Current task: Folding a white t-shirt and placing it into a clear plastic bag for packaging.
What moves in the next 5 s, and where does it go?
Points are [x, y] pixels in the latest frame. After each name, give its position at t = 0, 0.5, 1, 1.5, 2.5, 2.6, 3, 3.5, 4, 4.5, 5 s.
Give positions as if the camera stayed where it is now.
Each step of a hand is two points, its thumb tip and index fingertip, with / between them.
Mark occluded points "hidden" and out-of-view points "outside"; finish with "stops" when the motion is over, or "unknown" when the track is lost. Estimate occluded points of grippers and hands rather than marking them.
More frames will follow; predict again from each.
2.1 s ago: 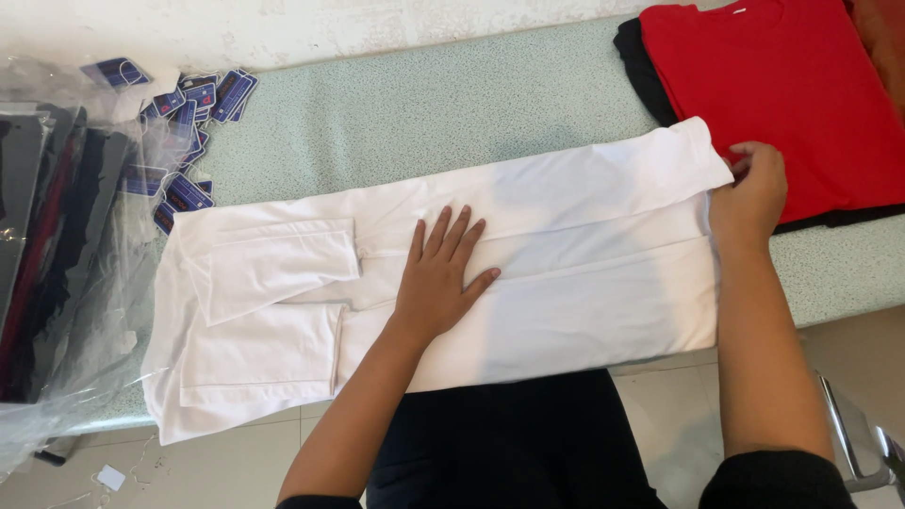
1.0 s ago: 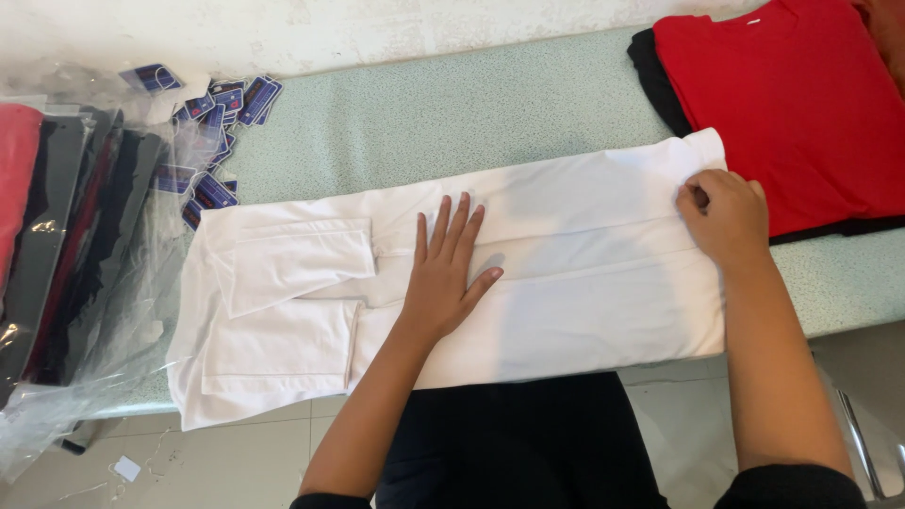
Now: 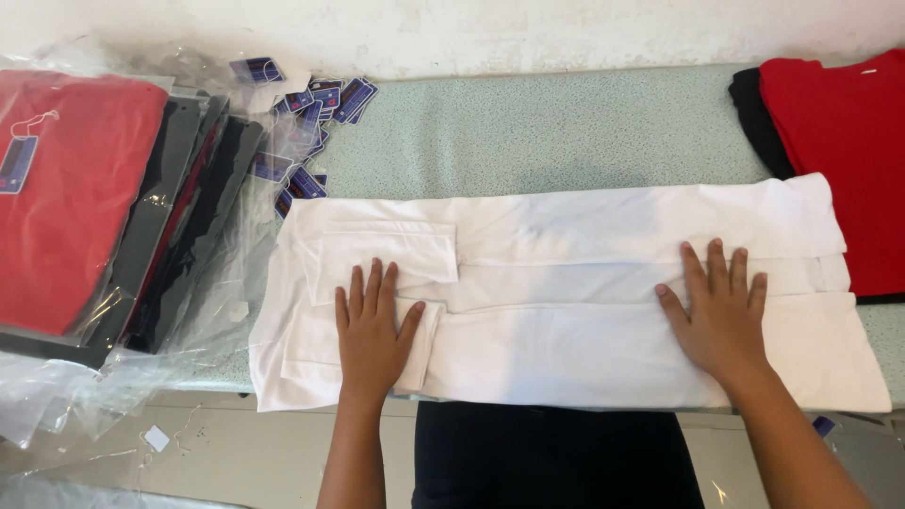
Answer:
white t-shirt: [559, 297] [503, 249] [528, 241] [531, 242] [514, 299] [520, 305] [528, 365] [557, 356] [576, 306] [589, 315] [626, 327]
left hand: [418, 307]/[390, 266] [409, 290]/[365, 271] [432, 286]/[373, 263] [297, 390]/[285, 386] [335, 428]/[270, 389] [328, 422]/[263, 378] [304, 492]/[312, 492] [370, 467]/[385, 448] [511, 225]/[505, 222] [490, 275]/[494, 225] [477, 275]/[478, 183]
right hand: [661, 287]/[688, 243] [586, 185]/[589, 148] [625, 182]/[627, 143] [622, 175]/[633, 148] [434, 474]/[394, 443] [472, 493]/[435, 464] outside outside/[646, 495] [698, 252]/[662, 257] [694, 303]/[670, 295] [782, 306]/[766, 293]

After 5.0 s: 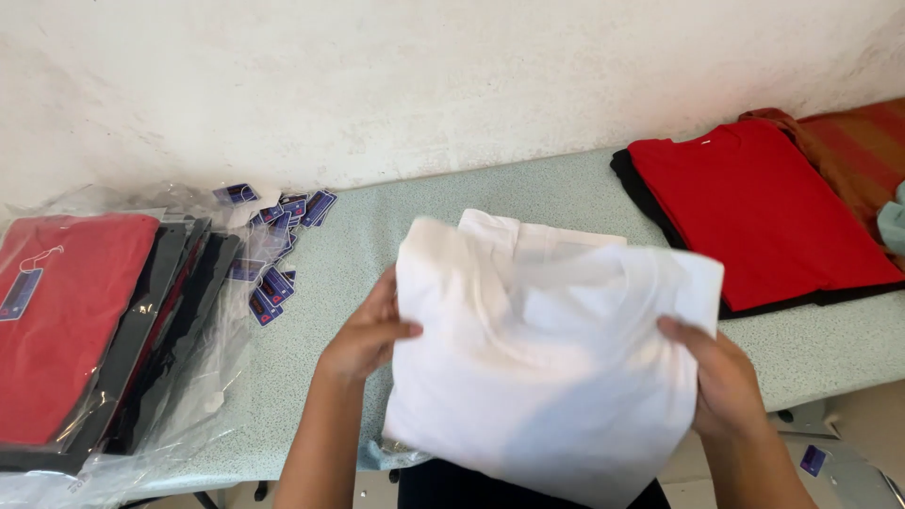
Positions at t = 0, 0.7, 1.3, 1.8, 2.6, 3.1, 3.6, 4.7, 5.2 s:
white t-shirt: [544, 361] [531, 327] [534, 310] [517, 313] stops
left hand: [420, 334]/[417, 261] [453, 276]/[448, 248] [438, 266]/[425, 261] [481, 348]/[444, 305] [517, 336]/[488, 305] [520, 358]/[482, 325] [514, 362]/[480, 320] [527, 353]/[488, 310] [482, 370]/[446, 336]
right hand: [664, 326]/[661, 320] [600, 246]/[605, 236] [583, 222]/[596, 202] [551, 227]/[573, 195] [523, 345]/[528, 313] [607, 344]/[618, 315] [535, 355]/[537, 315] [662, 387]/[652, 359] [661, 384]/[651, 358]

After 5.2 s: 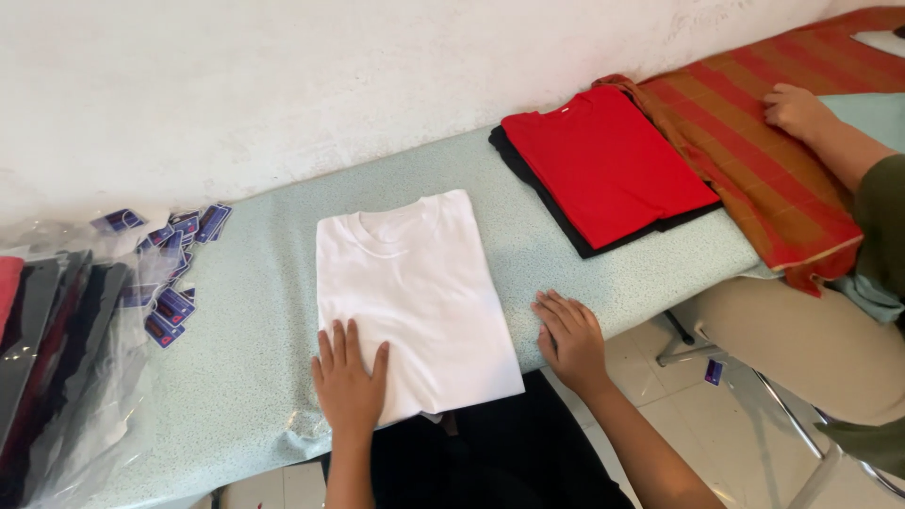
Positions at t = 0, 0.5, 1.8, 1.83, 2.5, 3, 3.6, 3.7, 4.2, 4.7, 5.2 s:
blue hang tag: [174, 305] [174, 305] [174, 305] [174, 305] [174, 305] [228, 285] [313, 310] [317, 311] [315, 310] hidden hidden
left hand: [385, 346]/[349, 321] [397, 342]/[358, 321] [365, 236]/[343, 215] [364, 235]/[340, 214] [359, 233]/[340, 217] [295, 287]/[262, 288] [295, 253]/[272, 262] [300, 270]/[276, 266] [289, 266]/[283, 268] [388, 221]/[391, 220] [391, 219]/[391, 219]
right hand: [543, 326]/[532, 304] [422, 314]/[428, 281] [416, 231]/[414, 197] [416, 231]/[414, 197] [413, 224]/[417, 200] [412, 223]/[416, 200] [412, 222]/[416, 200] [412, 222]/[417, 200] [413, 222]/[416, 199] [398, 227]/[396, 229] [406, 225]/[399, 222]

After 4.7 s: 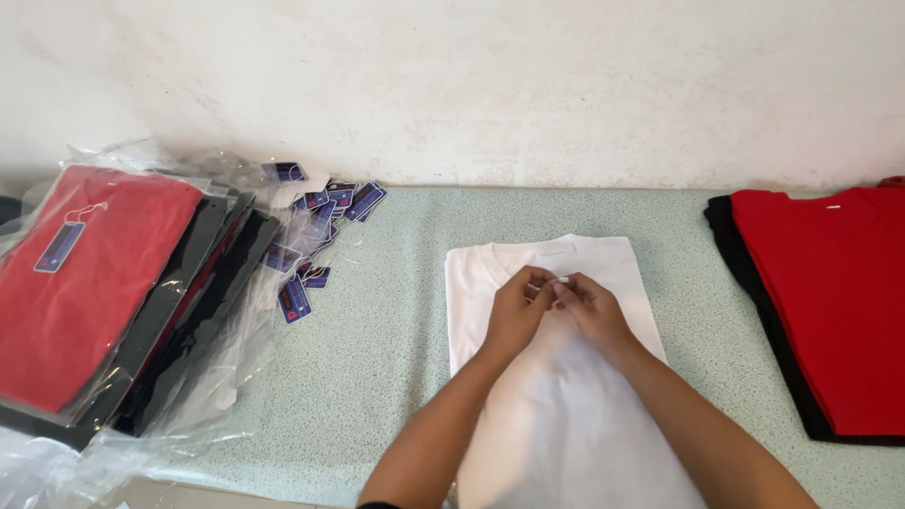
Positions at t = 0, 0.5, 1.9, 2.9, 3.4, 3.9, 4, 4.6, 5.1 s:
blue hang tag: hidden hidden hidden hidden hidden [569, 355] [575, 382] [562, 372] [561, 370]
left hand: [554, 283]/[556, 281] [559, 284]/[556, 280] [558, 309]/[553, 288] [567, 322]/[558, 290] [563, 325]/[553, 287] [583, 321]/[589, 334] [575, 350]/[581, 359] [535, 300]/[526, 273] [530, 299]/[524, 273]
right hand: [557, 287]/[551, 286] [567, 289]/[559, 280] [607, 265]/[607, 270] [588, 271]/[584, 275] [593, 270]/[588, 274] [609, 254]/[606, 260] [578, 271]/[573, 281] [546, 287]/[542, 280] [538, 300]/[541, 293]

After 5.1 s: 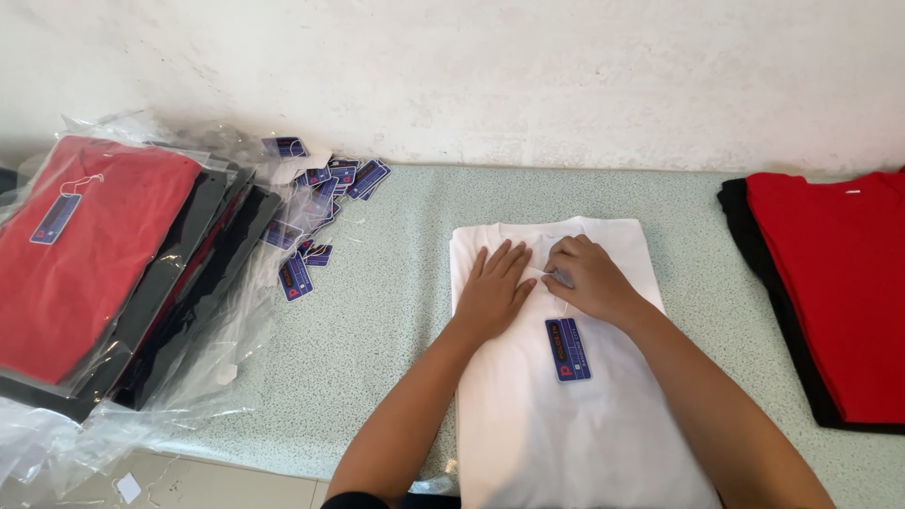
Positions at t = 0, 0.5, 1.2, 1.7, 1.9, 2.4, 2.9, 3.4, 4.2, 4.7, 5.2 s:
clear plastic bag: hidden hidden hidden hidden hidden hidden hidden hidden [232, 354] [290, 364] [454, 350]
left hand: [537, 279]/[531, 253] [536, 278]/[530, 250] [536, 278]/[530, 251] [532, 280]/[525, 244] [529, 278]/[525, 243] [263, 321]/[241, 299] [226, 302]/[231, 298] [261, 324]/[258, 308] [231, 311]/[240, 286] [228, 309]/[229, 285] [299, 409]/[296, 382]
right hand: [545, 280]/[548, 273] [546, 271]/[544, 269] [552, 255]/[549, 248] [569, 239]/[586, 215] [561, 238]/[582, 214] [565, 237]/[579, 216] [569, 234]/[583, 218] [306, 344]/[315, 346] [282, 306]/[290, 321] [394, 336]/[408, 368] [619, 346]/[608, 347]

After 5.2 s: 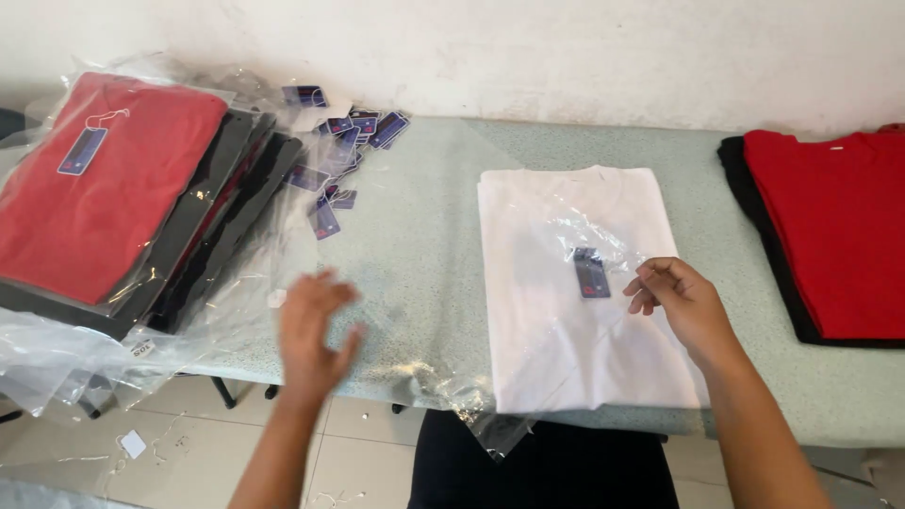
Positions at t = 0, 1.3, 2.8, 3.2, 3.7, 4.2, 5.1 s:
white t-shirt: [585, 287] [585, 287] [591, 286] [612, 290] [641, 283] [647, 283] [651, 289]
clear plastic bag: [488, 283] [776, 339] [382, 269] [392, 271] [407, 270] [403, 269] [394, 233]
left hand: [360, 320]/[354, 297] [552, 483]/[553, 454] [373, 368]/[336, 350] [392, 374]/[340, 347] [368, 399]/[334, 354] [386, 395]/[376, 373] [421, 308]/[427, 282]
right hand: [646, 272]/[635, 275] [778, 376]/[814, 324] [498, 430]/[503, 356] [567, 420]/[565, 361] [681, 408]/[653, 363] [654, 403]/[668, 367] [677, 390]/[663, 373]

